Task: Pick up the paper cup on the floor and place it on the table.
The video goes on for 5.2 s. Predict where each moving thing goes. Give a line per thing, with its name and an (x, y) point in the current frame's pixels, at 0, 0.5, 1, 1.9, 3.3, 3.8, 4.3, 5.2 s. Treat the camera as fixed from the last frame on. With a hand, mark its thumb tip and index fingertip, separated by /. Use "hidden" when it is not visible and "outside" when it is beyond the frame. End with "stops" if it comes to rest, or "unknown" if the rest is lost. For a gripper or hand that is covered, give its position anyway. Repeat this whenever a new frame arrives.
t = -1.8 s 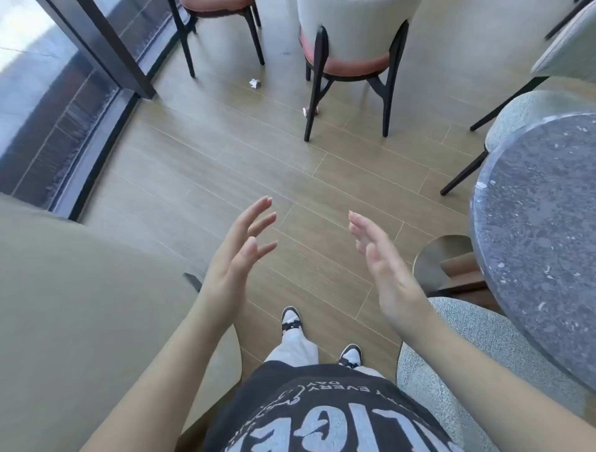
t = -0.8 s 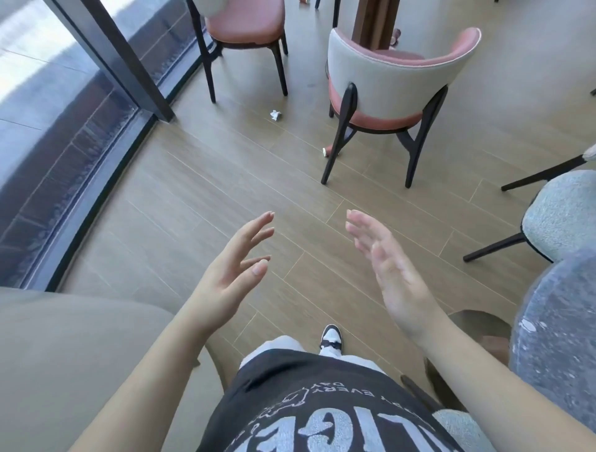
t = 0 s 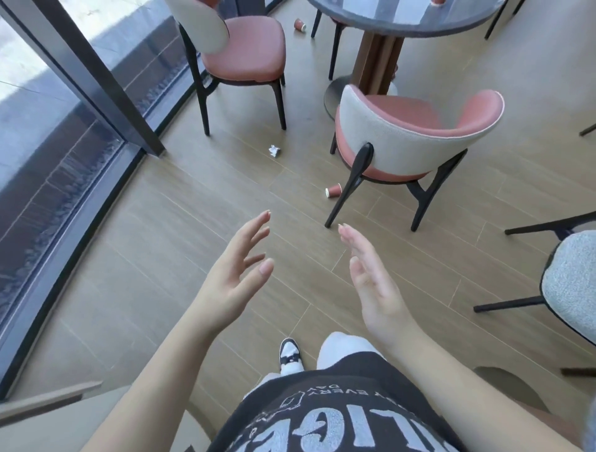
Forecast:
red paper cup: (333, 191) (333, 191) (333, 191) (333, 191) (333, 191) (333, 191) (333, 199) (302, 86)
left hand: (272, 258)/(267, 216) (290, 120)/(288, 112) (270, 78)/(269, 65) outside (300, 99)/(306, 96) (304, 131)/(311, 126) (305, 135)/(312, 129) (295, 75)/(303, 60)
right hand: (352, 259)/(341, 227) (353, 135)/(346, 126) (317, 81)/(321, 76) (301, 26)/(304, 29) (320, 150)/(326, 150) (335, 180)/(341, 178) (337, 189)/(337, 190) (303, 69)/(302, 72)

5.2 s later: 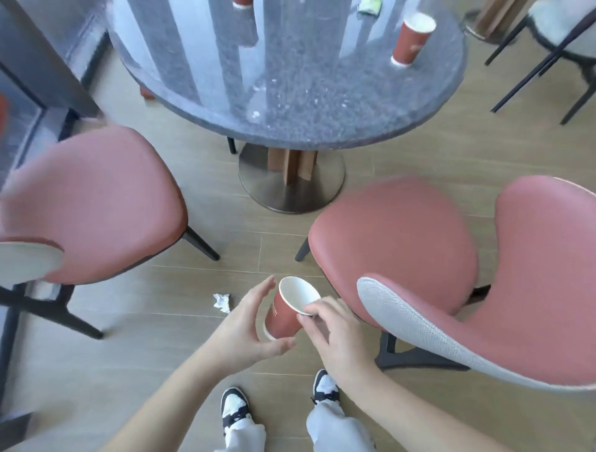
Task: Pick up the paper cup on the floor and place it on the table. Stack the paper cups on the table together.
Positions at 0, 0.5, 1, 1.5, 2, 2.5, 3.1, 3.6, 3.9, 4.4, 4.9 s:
red paper cup: (289, 308) (219, 304) (153, 248) (109, 164) (259, 81) (355, 6) outside outside outside outside outside
left hand: (292, 340)/(274, 275) (265, 359)/(237, 267) (234, 319)/(198, 202) (163, 265)/(157, 120) (313, 137)/(281, 61) (405, 28)/(353, 3) outside outside outside outside outside
right hand: (301, 316)/(301, 319) (243, 326)/(240, 321) (193, 273)/(172, 233) (174, 39)/(160, 43) (410, 40)/(371, 31) (465, 7)/outside outside outside outside (402, 23)/(420, 10) (402, 38)/(416, 14)

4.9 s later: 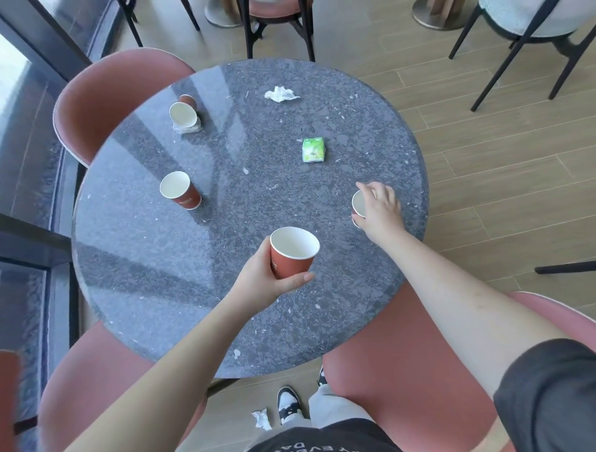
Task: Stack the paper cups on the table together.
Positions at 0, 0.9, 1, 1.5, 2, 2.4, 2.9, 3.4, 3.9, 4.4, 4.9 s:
red paper cup: (292, 253) (281, 264) (276, 267) (255, 283) (234, 292) (213, 299) (173, 291) (140, 252) (134, 233) (135, 228) (157, 237)
red paper cup: (361, 206) (312, 208) (298, 227) (265, 261) (241, 275) (223, 277) (177, 272) (147, 238) (142, 220) (145, 217) (165, 227)
red paper cup: (181, 190) (181, 190) (181, 190) (181, 190) (181, 190) (181, 190) (181, 190) (181, 190) (181, 190) (168, 184) (138, 196)
left hand: (315, 276)/(294, 237) (301, 287)/(277, 251) (296, 289)/(271, 252) (281, 298)/(254, 260) (261, 303)/(235, 271) (242, 309)/(217, 276) (197, 298)/(171, 270) (156, 258)/(141, 237) (148, 238)/(134, 222) (148, 231)/(137, 218) (171, 243)/(153, 228)
right hand: (354, 215)/(361, 184) (309, 212)/(329, 172) (295, 230)/(311, 185) (247, 270)/(257, 222) (220, 286)/(228, 244) (198, 294)/(209, 253) (187, 258)/(191, 232) (166, 218)/(174, 194) (160, 197)/(166, 159) (154, 188)/(166, 159) (115, 186)/(128, 167)

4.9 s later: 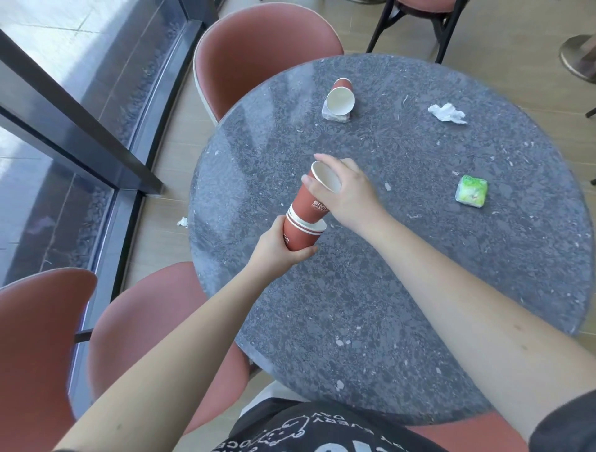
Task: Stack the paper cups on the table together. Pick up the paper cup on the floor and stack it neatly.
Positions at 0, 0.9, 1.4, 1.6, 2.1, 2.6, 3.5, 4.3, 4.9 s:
red paper cup: (301, 236) (357, 308) (341, 380) (337, 416) outside outside hidden outside outside
red paper cup: (305, 225) (358, 294) (346, 364) (343, 398) outside outside hidden outside outside
red paper cup: (315, 193) (362, 285) (346, 352) (344, 385) outside outside hidden outside outside
left hand: (317, 249)/(296, 222) (389, 332)/(356, 287) (375, 405)/(334, 351) (377, 450)/(331, 380) outside outside unknown
right hand: (305, 178)/(314, 157) (357, 289)/(347, 257) (439, 405)/(397, 335) outside/(408, 380) outside outside unknown

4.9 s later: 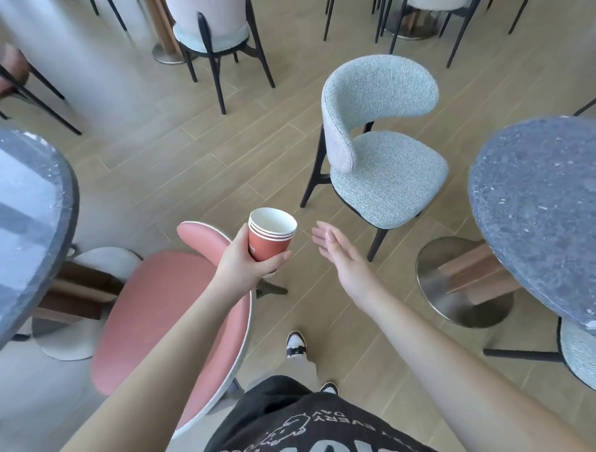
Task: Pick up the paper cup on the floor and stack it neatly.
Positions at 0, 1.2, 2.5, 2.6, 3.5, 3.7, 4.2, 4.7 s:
red paper cup: (268, 242) (226, 111) (76, 61) (61, 64) outside outside outside outside
red paper cup: (271, 230) (224, 102) (69, 57) (53, 59) outside outside outside outside
red paper cup: (273, 223) (222, 98) (64, 54) (48, 57) outside outside outside outside
left hand: (290, 254)/(270, 226) (244, 106)/(224, 107) (90, 52)/(71, 63) (76, 56)/(57, 65) outside outside outside outside
right hand: (326, 229)/(313, 220) (259, 67)/(250, 81) (72, 11)/(70, 32) (56, 11)/(56, 35) outside outside outside outside

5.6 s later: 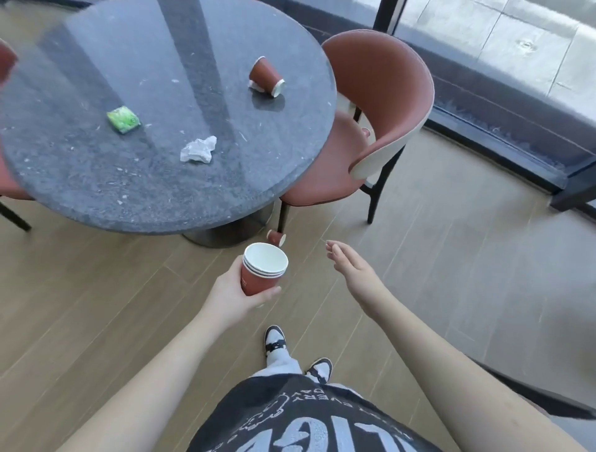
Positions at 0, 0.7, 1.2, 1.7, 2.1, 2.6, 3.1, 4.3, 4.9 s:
red paper cup: (261, 276) (269, 229) (294, 222) (277, 258) (270, 257) (262, 261) (262, 262) (269, 259) (271, 258)
red paper cup: (264, 266) (269, 220) (294, 216) (276, 252) (269, 253) (261, 257) (260, 258) (269, 256) (271, 255)
red paper cup: (265, 259) (268, 215) (293, 212) (275, 250) (268, 250) (260, 255) (260, 256) (269, 254) (271, 254)
red paper cup: (276, 238) (276, 238) (276, 238) (276, 238) (276, 238) (276, 238) (276, 241) (271, 253) (271, 252)
left hand: (280, 291)/(262, 262) (291, 235)/(263, 217) (309, 227)/(287, 209) (290, 261)/(271, 252) (279, 261)/(266, 255) (271, 264)/(259, 258) (271, 265)/(259, 259) (277, 265)/(265, 253) (279, 263)/(271, 254)
right hand: (333, 245)/(322, 243) (330, 207)/(323, 209) (325, 220)/(321, 209) (295, 242)/(296, 232) (288, 244)/(284, 232) (281, 248)/(273, 238) (288, 242)/(273, 240) (270, 250)/(264, 244) (270, 252)/(264, 247)

